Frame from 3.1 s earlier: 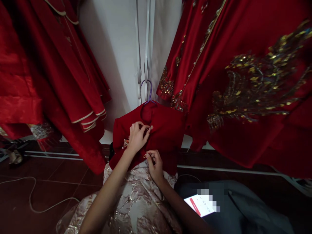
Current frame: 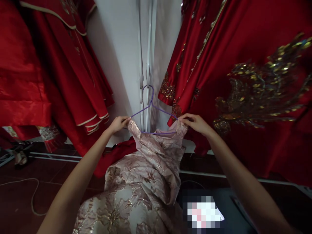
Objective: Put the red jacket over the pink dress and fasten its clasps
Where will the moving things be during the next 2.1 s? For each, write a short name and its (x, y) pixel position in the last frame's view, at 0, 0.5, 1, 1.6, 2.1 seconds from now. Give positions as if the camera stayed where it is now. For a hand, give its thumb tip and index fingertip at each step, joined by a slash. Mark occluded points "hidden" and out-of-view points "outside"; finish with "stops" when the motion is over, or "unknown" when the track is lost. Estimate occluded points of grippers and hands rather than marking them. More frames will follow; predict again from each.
left hand: (131, 120)/(132, 123) (126, 134)/(125, 135) (145, 139)/(145, 140) (150, 144)/(149, 145) (153, 142)/(152, 144)
right hand: (180, 120)/(179, 121) (188, 139)/(187, 141) (195, 121)/(194, 122) (197, 118)/(196, 118) (198, 109)/(196, 109)

